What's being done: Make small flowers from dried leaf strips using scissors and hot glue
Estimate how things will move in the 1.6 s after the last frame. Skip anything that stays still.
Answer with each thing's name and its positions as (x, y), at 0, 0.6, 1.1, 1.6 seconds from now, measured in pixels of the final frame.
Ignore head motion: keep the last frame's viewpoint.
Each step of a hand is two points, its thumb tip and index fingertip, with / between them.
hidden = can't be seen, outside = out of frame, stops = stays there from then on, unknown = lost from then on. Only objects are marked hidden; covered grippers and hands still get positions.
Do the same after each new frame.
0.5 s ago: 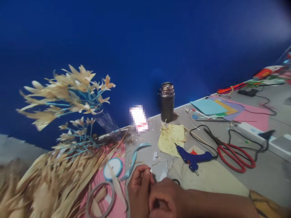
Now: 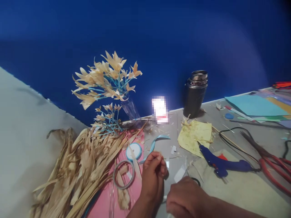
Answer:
small dried leaf flower bud: (162, 158) (147, 156) (139, 198) (157, 193)
left hand: (162, 155)/(160, 158) (148, 157)/(145, 160) (139, 200)/(137, 210) (157, 196)/(153, 197)
right hand: (164, 205)/(171, 213) outside (170, 203)/(175, 213) (166, 149)/(164, 144)

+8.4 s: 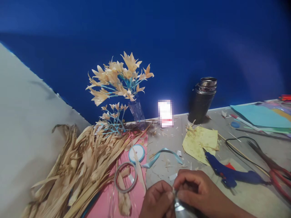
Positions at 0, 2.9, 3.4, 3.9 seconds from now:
small dried leaf flower bud: (174, 191) hidden hidden (167, 183)
right hand: (177, 194)/(174, 195) (178, 131)/(178, 129) (173, 132)/(174, 130) (172, 173)/(176, 174)

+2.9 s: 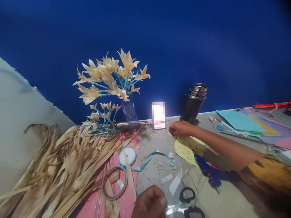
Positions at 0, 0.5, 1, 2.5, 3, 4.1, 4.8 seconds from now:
small dried leaf flower bud: hidden hidden (159, 188) (163, 192) (163, 192) (166, 188) (174, 158)
small dried leaf petal: hidden hidden (168, 182) (169, 182) (167, 192) (170, 197) (176, 163)
right hand: (171, 134)/(170, 132) (165, 135)/(166, 132) (165, 177)/(169, 178) (169, 182)/(173, 189) (166, 193)/(173, 199) (177, 203)/(182, 207) (229, 179)/(213, 167)

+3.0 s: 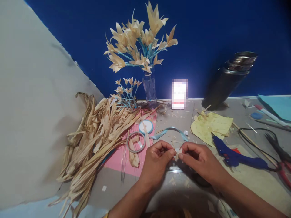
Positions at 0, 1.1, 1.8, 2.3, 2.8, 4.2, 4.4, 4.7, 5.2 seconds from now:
blue hot glue gun: (230, 155) (230, 155) (225, 152) (232, 152) (269, 137) (258, 138) (257, 133) (238, 120) (225, 128)
small dried leaf flower bud: (175, 153) (177, 151) (189, 132) hidden hidden hidden hidden hidden hidden
small dried leaf petal: (178, 154) (180, 157) (190, 136) hidden hidden hidden hidden hidden hidden
left hand: (176, 151)/(172, 153) (178, 149)/(175, 151) (189, 129)/(189, 131) (193, 130)/(197, 133) (193, 125)/(196, 127) (191, 131)/(194, 134) (191, 128)/(195, 131) (192, 130)/(195, 132) (193, 127)/(196, 129)
right hand: (177, 154)/(183, 160) (187, 162)/(191, 166) (246, 161)/(230, 149) (244, 159)/(231, 149) (259, 144)/(247, 144) (255, 144)/(258, 154) (253, 140)/(254, 149) (235, 124)/(243, 135) (230, 133)/(232, 132)

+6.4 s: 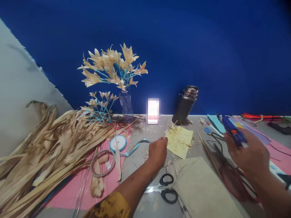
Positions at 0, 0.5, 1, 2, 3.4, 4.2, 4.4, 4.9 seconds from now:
blue hot glue gun: (233, 131) (198, 162) (217, 153) (196, 150) (184, 149) (184, 151) (187, 151) (184, 153)
left hand: (164, 143)/(165, 146) (164, 145)/(166, 146) (164, 143)/(167, 146) (172, 140)/(171, 141) (165, 140)/(169, 142) stops
right hand: (222, 136)/(224, 130) (204, 161)/(200, 165) (216, 163)/(214, 164) (193, 156)/(190, 157) (184, 153)/(177, 148) (185, 155)/(184, 158) (189, 155)/(187, 159) (187, 157)/(186, 161)

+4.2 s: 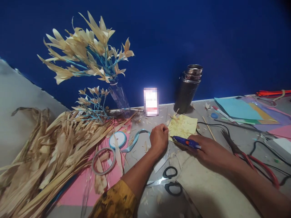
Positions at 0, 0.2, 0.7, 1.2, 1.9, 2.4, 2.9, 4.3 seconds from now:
blue hot glue gun: (187, 142) (191, 142) (188, 145) (188, 144) (186, 145) (188, 144) (187, 147) (193, 155)
small dried leaf flower bud: (169, 131) (169, 130) (168, 130) (169, 130) (168, 131) (169, 130) (167, 130) (184, 144)
small dried leaf petal: (170, 137) (171, 138) (170, 138) (170, 138) (169, 138) (170, 138) (169, 136) (188, 141)
left hand: (165, 132)/(169, 133) (165, 132)/(169, 133) (165, 132)/(169, 134) (166, 132)/(170, 134) (166, 133)/(170, 134) (166, 133)/(170, 135) (169, 127)/(168, 129) (187, 145)/(182, 145)
right hand: (189, 146)/(188, 149) (193, 146)/(192, 149) (191, 148)/(191, 152) (192, 147)/(192, 151) (191, 147)/(191, 153) (191, 147)/(191, 152) (194, 152)/(191, 153) (188, 130)/(187, 133)

